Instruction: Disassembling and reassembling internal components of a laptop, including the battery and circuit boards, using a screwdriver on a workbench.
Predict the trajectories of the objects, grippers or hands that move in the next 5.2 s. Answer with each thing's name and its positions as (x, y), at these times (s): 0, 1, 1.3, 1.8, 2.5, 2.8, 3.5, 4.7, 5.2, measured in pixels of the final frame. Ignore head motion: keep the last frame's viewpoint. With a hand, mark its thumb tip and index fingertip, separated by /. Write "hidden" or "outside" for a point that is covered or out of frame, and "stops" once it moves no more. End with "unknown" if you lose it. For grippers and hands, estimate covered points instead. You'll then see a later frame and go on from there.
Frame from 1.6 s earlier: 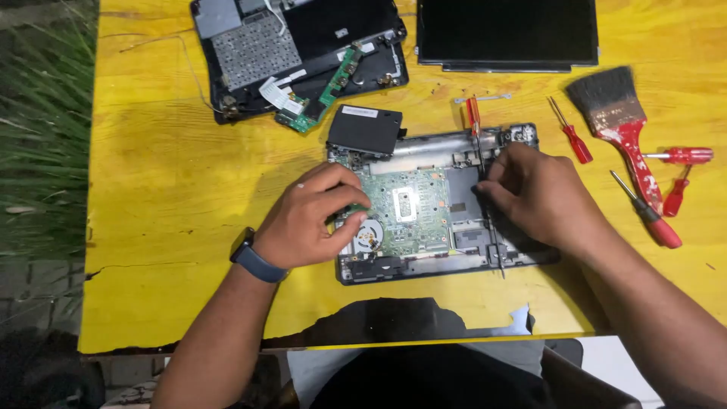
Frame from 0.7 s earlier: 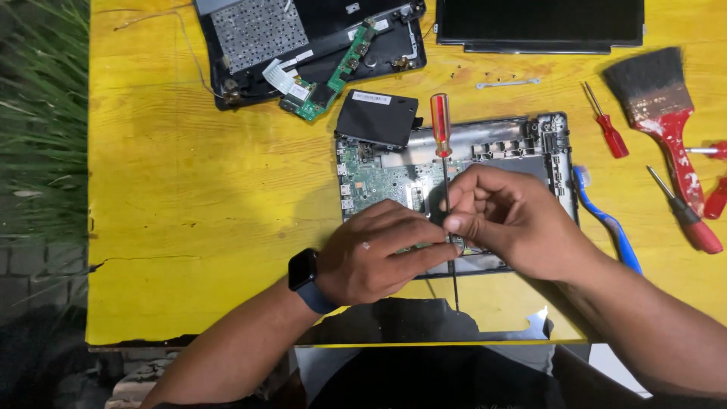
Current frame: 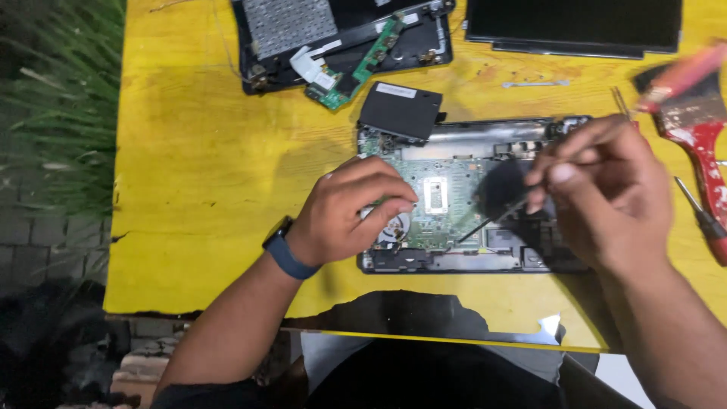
long red-handled screwdriver: (591, 153) (589, 192) (588, 202) (490, 128) (430, 136) (432, 138) (435, 144) (437, 160) (436, 188)
left hand: (408, 202)/(414, 198) (410, 196)/(418, 196) (410, 192)/(416, 191) (401, 201)/(400, 206) (391, 201)/(399, 204) (391, 201)/(398, 204) (395, 204)/(392, 204) (405, 209)/(399, 201) (391, 201)/(394, 207)
right hand: (554, 174)/(563, 160) (565, 192)/(585, 186) (543, 197)/(567, 200) (428, 173)/(451, 170) (396, 177)/(412, 171) (398, 179)/(410, 169) (405, 180)/(412, 175) (394, 203)/(411, 172) (431, 201)/(431, 208)

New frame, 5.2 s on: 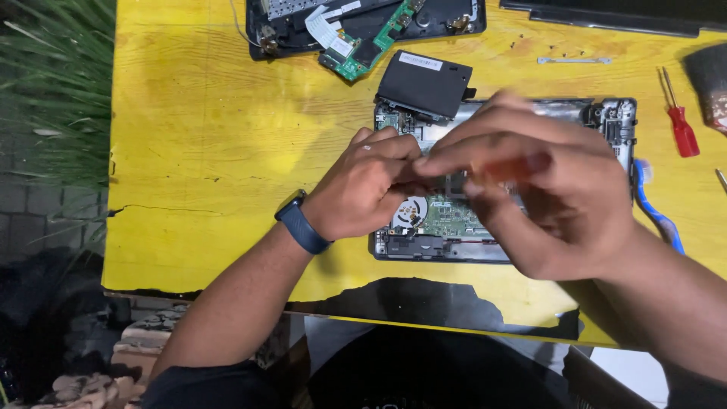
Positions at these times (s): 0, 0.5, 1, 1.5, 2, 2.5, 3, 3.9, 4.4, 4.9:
long red-handled screwdriver: (483, 174) (484, 167) (481, 163) (556, 91) (557, 76) (559, 96) (590, 86) (578, 108) (588, 102) (510, 145)
left hand: (412, 185)/(415, 191) (432, 194)/(426, 192) (423, 185)/(419, 198) (440, 188)/(441, 169) (438, 189)/(433, 173) (426, 166)/(428, 161) (397, 141)/(400, 139) (419, 166)/(423, 158) (424, 186)/(435, 178) (409, 192)/(423, 183)
right hand: (474, 189)/(477, 197) (440, 188)/(447, 169) (443, 181)/(451, 180) (500, 138)/(497, 125) (499, 121)/(509, 109) (489, 130)/(499, 131) (671, 72)/(642, 54) (640, 88)/(604, 88) (541, 117)/(552, 103) (462, 186)/(463, 173)

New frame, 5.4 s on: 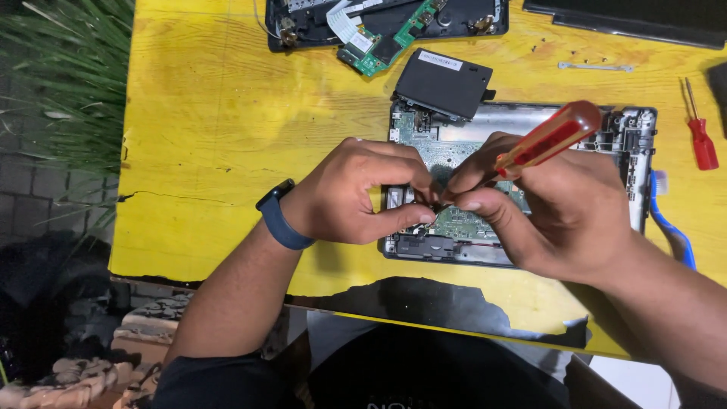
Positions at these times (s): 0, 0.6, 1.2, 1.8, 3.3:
long red-handled screwdriver: (503, 170) (506, 173) (510, 171) (504, 166) (461, 209)
right hand: (463, 201)/(461, 186) (459, 204)/(459, 192) (460, 204)/(463, 191) (459, 196)/(462, 186) (445, 242)/(436, 230)

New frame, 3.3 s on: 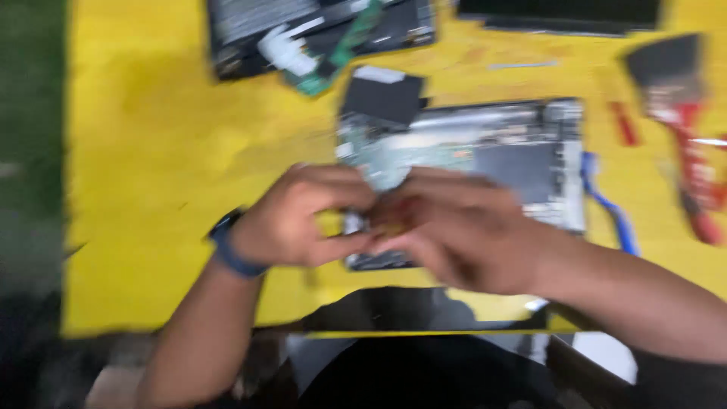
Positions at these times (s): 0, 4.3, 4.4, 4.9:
long red-handled screwdriver: (392, 218) hidden (405, 214) (421, 198)
left hand: (378, 238)/(368, 219) (441, 226)/(460, 237) (453, 215)/(466, 225) (403, 214)/(403, 209)
right hand: (380, 252)/(373, 242) (425, 241)/(378, 181) (439, 211)/(413, 155) (402, 220)/(399, 223)

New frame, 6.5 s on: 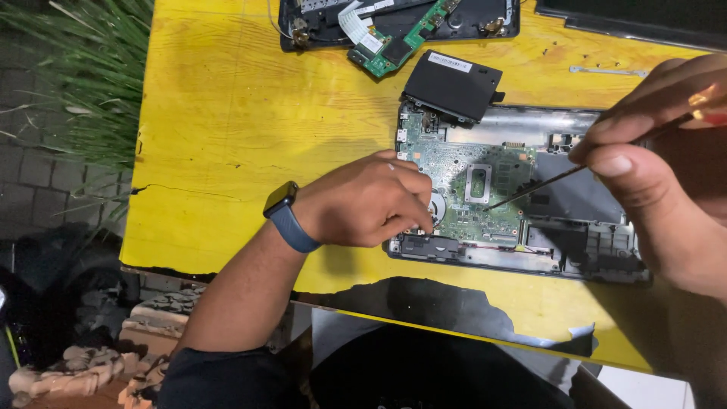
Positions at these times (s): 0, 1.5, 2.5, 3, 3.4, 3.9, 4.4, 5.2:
long red-handled screwdriver: (619, 148) (624, 141) (654, 146) (683, 140) outside hidden hidden outside
left hand: (420, 217)/(432, 230) (408, 207)/(410, 228) (401, 210)/(415, 232) (421, 224)/(418, 233) (425, 160)/(426, 169) (415, 147)/(418, 141) (411, 126)/(403, 98) (419, 117)/(419, 93)
right hand: (603, 154)/(615, 129) (586, 152)/(587, 150) (603, 147)/(615, 135) (635, 142)/(638, 136) outside unknown

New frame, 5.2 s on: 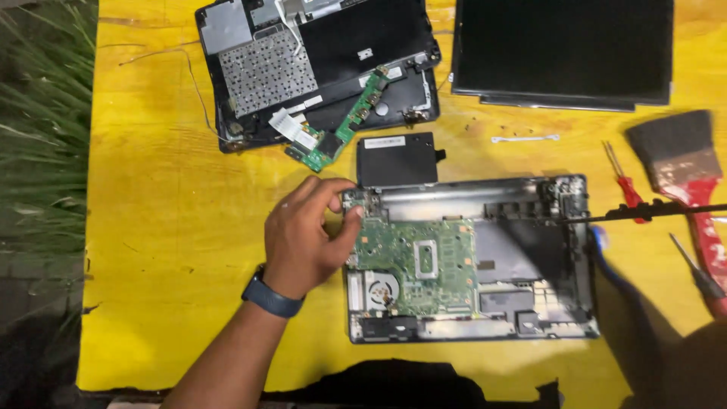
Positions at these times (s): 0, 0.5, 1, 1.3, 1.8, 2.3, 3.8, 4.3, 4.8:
long red-handled screwdriver: (699, 209) (709, 223) (724, 245) outside outside outside outside outside hidden
black drive caddy with white label: (398, 160) (398, 160) (394, 168) (392, 160) (395, 158) (394, 163) (506, 266) (535, 238) (537, 245)
open laptop base with green motherboard: (469, 259) (472, 273) (476, 280) stops
left hand: (357, 212)/(353, 190) (353, 216)/(347, 195) (380, 204)/(390, 169) (380, 200)/(392, 172) (373, 189)/(389, 165) (384, 195)/(389, 172) (497, 340)/(502, 333) (444, 281)/(452, 261) (373, 223)/(358, 196)

